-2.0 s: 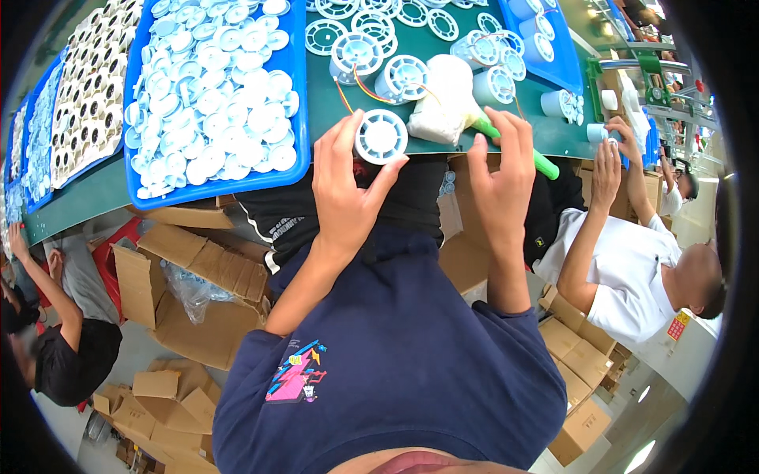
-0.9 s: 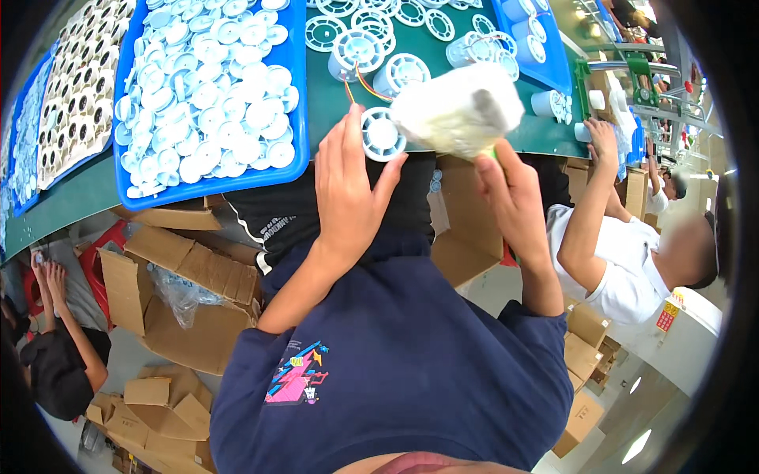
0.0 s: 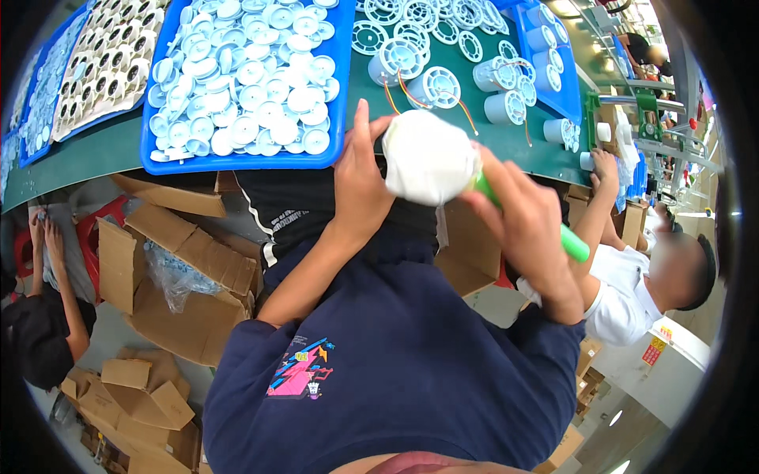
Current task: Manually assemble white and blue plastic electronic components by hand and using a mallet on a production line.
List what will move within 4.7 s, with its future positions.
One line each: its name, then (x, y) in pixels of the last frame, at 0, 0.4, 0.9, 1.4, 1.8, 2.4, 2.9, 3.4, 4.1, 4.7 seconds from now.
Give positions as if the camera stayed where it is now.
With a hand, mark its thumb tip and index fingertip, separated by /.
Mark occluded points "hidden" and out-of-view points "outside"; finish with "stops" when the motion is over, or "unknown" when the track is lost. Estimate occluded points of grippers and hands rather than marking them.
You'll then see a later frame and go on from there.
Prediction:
green-handled mallet with white wrapped head: (457, 172) (495, 111) (516, 100) (446, 81) (440, 80) (438, 79) (456, 72) (460, 76) (451, 77) (457, 77)
pale blue cylindrical housing with wires: (410, 142) (411, 143) (389, 172) (421, 108) (514, 34) (531, 41) (549, 49) stops
pale blue cylindrical housing with wires: (435, 89) (435, 89) (435, 89) (435, 89) (435, 89) (435, 89) (435, 89) (443, 113) (435, 130) (440, 133)
left hand: (414, 163)/(362, 102) (414, 165)/(371, 104) (379, 169)/(388, 116) (460, 126)/(421, 37) (529, 52)/(525, 22) (556, 61)/(557, 29) (409, 131)/(388, 82) (424, 139)/(425, 80) (421, 156)/(430, 115) (425, 163)/(405, 103)
right hand: (464, 201)/(475, 144) (487, 148)/(498, 125) (509, 129)/(516, 111) (448, 107)/(467, 87) (437, 104)/(462, 81) (436, 104)/(459, 80) (457, 95)/(468, 80) (465, 106)/(475, 81) (458, 104)/(466, 81) (426, 108)/(423, 107)

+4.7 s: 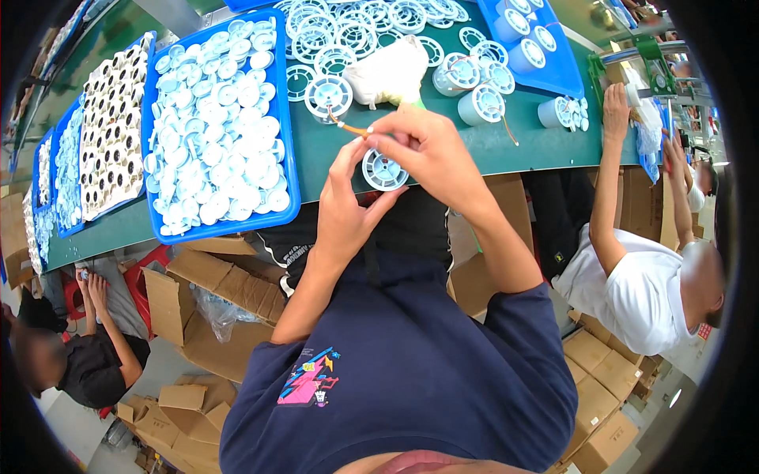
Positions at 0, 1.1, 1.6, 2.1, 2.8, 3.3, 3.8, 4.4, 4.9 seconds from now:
pale blue slotted plastic ring: hidden hidden hidden hidden (407, 104) (431, 128) (425, 142) (385, 167) (391, 166)
left hand: (400, 190)/(357, 140) (407, 187)/(379, 140) stops
right hand: (375, 141)/(378, 137) (281, 115)/(284, 106) (385, 126)/(379, 115) (340, 53)/(342, 39) (430, 115)/(418, 90) (424, 151)/(431, 125) (412, 170)/(428, 122) (382, 197)/(384, 142) (387, 199)/(387, 146)

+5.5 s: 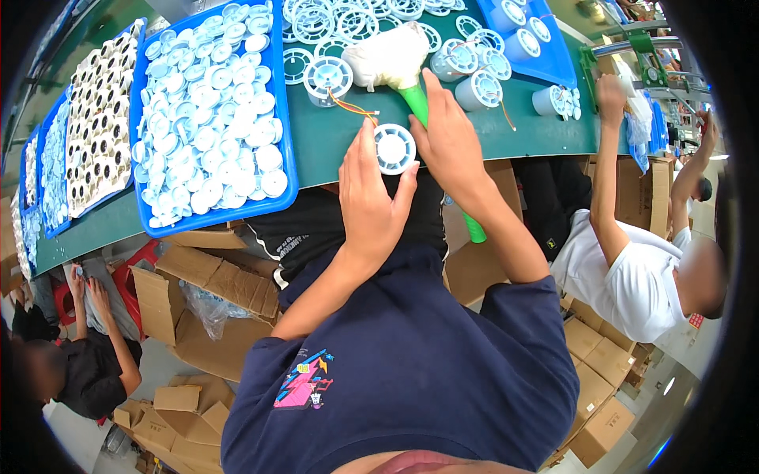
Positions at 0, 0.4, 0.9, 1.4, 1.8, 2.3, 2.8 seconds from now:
green-handled mallet with white wrapped head: (404, 81) (494, 104) (521, 190) (462, 208) (457, 114) (479, 109) (437, 128)
pale blue cylindrical housing with wires: (391, 149) (400, 149) (403, 146) (399, 138) (404, 145) (401, 146) (411, 228)
small white plastic disc: (391, 148) (401, 148) (407, 145) (409, 144) (411, 142) (407, 143) (413, 228)
pale blue slotted plastic ring: (391, 148) (401, 148) (406, 145) (404, 136) (411, 142) (407, 143) (413, 228)
left hand: (413, 167)/(371, 120) (411, 172)/(382, 112) (411, 173)/(385, 110) (404, 167)/(370, 108) (413, 166)/(363, 105) (412, 170)/(368, 108) (403, 251)/(410, 194)
right hand: (414, 120)/(432, 77) (483, 141)/(494, 115) (497, 197)/(502, 176) (485, 191)/(464, 153) (488, 136)/(452, 84) (494, 150)/(488, 102) (448, 160)/(451, 127)

